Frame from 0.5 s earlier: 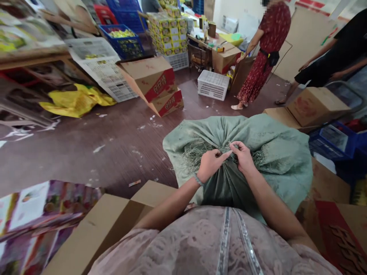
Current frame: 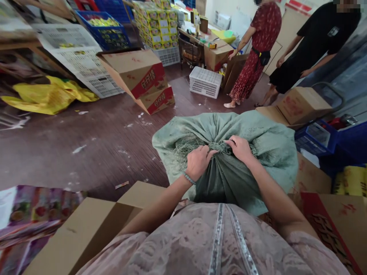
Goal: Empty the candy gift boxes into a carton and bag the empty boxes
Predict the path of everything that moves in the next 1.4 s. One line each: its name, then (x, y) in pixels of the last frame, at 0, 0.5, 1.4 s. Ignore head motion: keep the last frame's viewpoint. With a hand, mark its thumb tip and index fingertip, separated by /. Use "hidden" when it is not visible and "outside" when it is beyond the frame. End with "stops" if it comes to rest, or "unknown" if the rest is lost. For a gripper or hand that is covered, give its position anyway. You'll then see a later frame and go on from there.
left hand: (214, 152)/(208, 156) (214, 152)/(204, 153) (210, 158)/(208, 164)
right hand: (223, 140)/(229, 144) (229, 127)/(232, 132) (237, 126)/(233, 130)

